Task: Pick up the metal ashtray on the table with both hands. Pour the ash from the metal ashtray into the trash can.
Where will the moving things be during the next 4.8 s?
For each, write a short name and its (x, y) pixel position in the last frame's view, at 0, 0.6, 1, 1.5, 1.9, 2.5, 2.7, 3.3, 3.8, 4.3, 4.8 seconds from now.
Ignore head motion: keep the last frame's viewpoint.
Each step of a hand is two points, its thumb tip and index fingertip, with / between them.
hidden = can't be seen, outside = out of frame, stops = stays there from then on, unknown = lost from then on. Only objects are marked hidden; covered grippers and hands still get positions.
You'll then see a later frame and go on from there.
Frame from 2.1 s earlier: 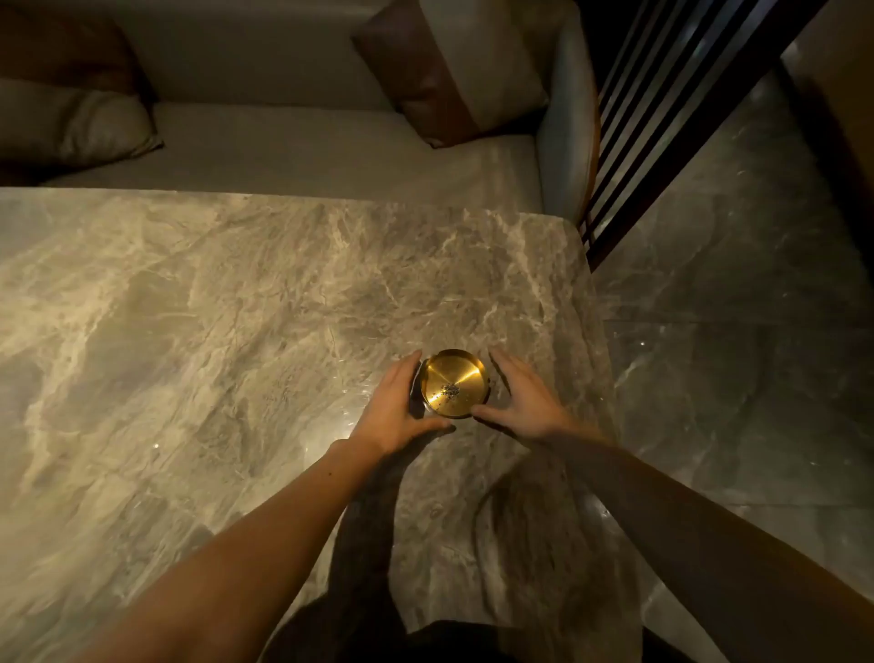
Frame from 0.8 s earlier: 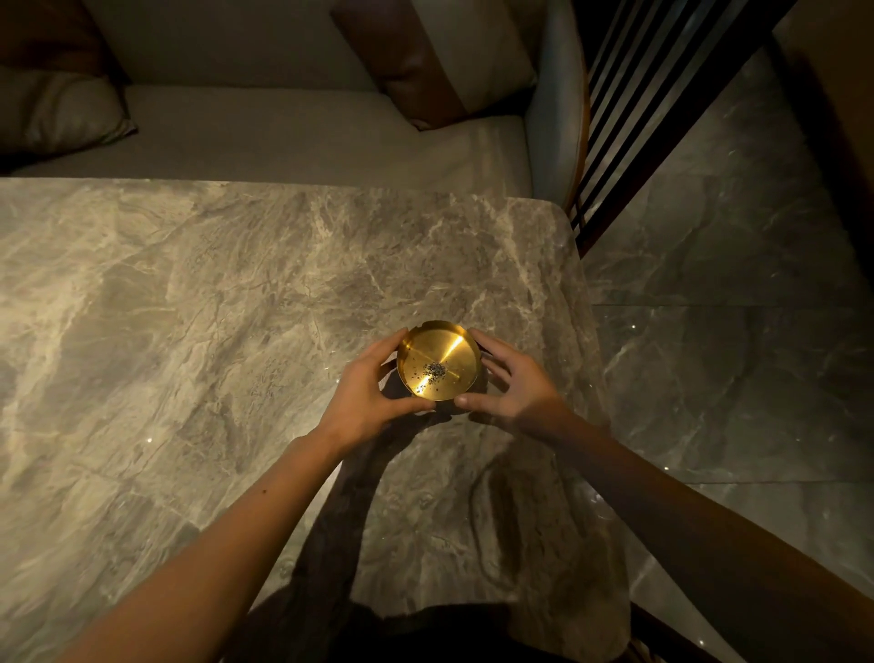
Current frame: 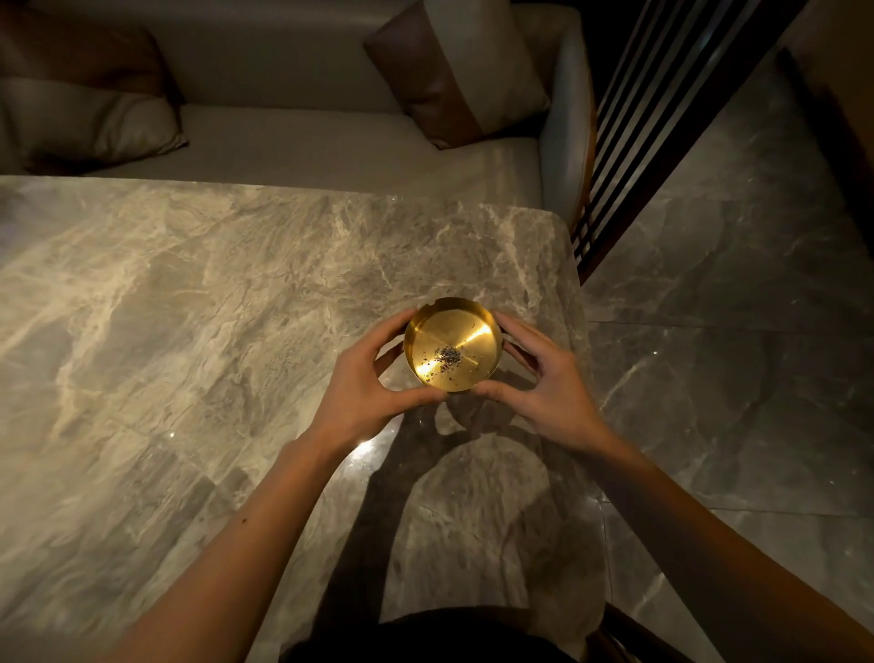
gold metal ashtray: (452, 344) (399, 323) (477, 313) (676, 337) (702, 360) (678, 414) (672, 428) (625, 447) (591, 450) (578, 453) (573, 455)
left hand: (448, 399)/(422, 311) (391, 377)/(373, 288) (479, 364)/(459, 279) (681, 388)/(645, 309) (693, 405)/(670, 337) (689, 438)/(648, 398) (679, 451)/(654, 420) (636, 464)/(610, 441) (603, 462)/(586, 451) (585, 464)/(570, 456) (578, 459)/(567, 462)
right hand: (470, 390)/(489, 310) (420, 370)/(438, 288) (499, 362)/(522, 282) (699, 380)/(704, 309) (720, 402)/(729, 346) (707, 435)/(693, 400) (696, 446)/(683, 415) (646, 460)/(631, 437) (609, 457)/(597, 438) (595, 457)/(585, 443) (586, 451)/(580, 450)

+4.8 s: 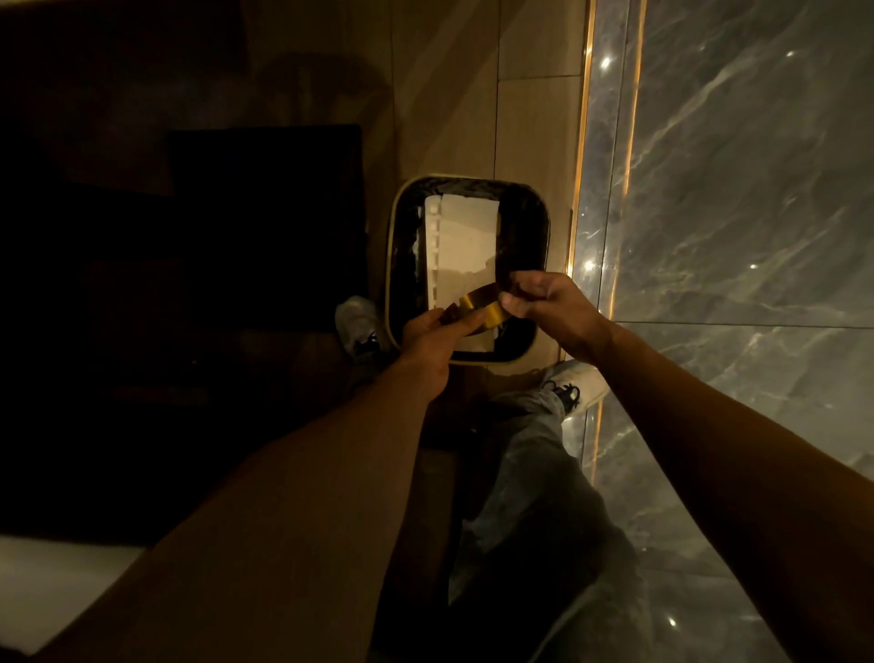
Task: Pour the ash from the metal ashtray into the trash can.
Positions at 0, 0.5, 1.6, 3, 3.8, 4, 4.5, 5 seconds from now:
gold metal ashtray: (479, 308) (468, 305) (464, 294) (466, 298) (467, 300) stops
left hand: (487, 317)/(475, 314) (471, 305)/(463, 322) (454, 304)/(422, 285) (468, 338)/(451, 258) (491, 346)/(458, 265) (487, 348)/(458, 267) stops
right hand: (505, 301)/(494, 297) (479, 276)/(479, 275) (485, 261)/(492, 274) (505, 305)/(492, 299) (485, 343)/(482, 290) (482, 343)/(481, 291) stops

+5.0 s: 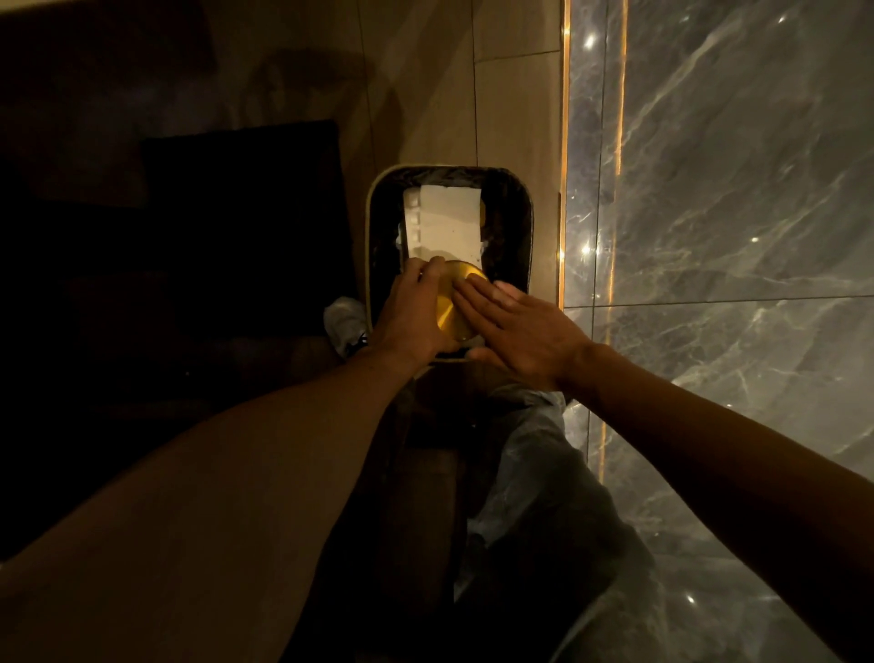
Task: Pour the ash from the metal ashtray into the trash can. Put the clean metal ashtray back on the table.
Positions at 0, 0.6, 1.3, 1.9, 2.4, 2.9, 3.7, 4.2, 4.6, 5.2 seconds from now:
gold metal ashtray: (452, 299) (452, 297) (454, 300) (465, 297) (489, 294) (517, 347) outside hidden hidden hidden
left hand: (472, 345)/(440, 263) (470, 341)/(441, 259) (467, 345)/(434, 260) (481, 316)/(429, 282) (448, 273)/(454, 288) (503, 365)/(480, 305) outside/(548, 566) unknown
right hand: (463, 341)/(458, 287) (475, 336)/(469, 287) (476, 321)/(474, 264) (504, 291)/(484, 276) (529, 266)/(516, 288) (578, 316)/(565, 329) outside unknown

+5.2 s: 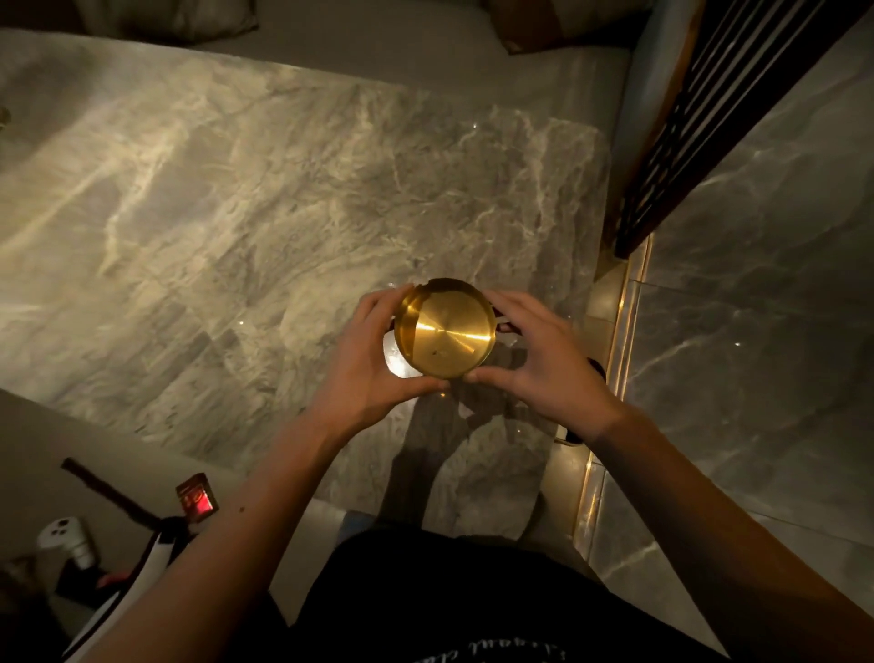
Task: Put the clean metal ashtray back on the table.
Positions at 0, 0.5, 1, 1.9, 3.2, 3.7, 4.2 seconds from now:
gold metal ashtray: (445, 328) (303, 290) (162, 272) outside outside outside outside
left hand: (450, 386)/(419, 287) (300, 342)/(289, 253) (152, 323)/(149, 234) outside outside outside outside
right hand: (461, 379)/(474, 290) (310, 337)/(342, 259) (165, 320)/(200, 246) outside/(25, 206) outside outside outside

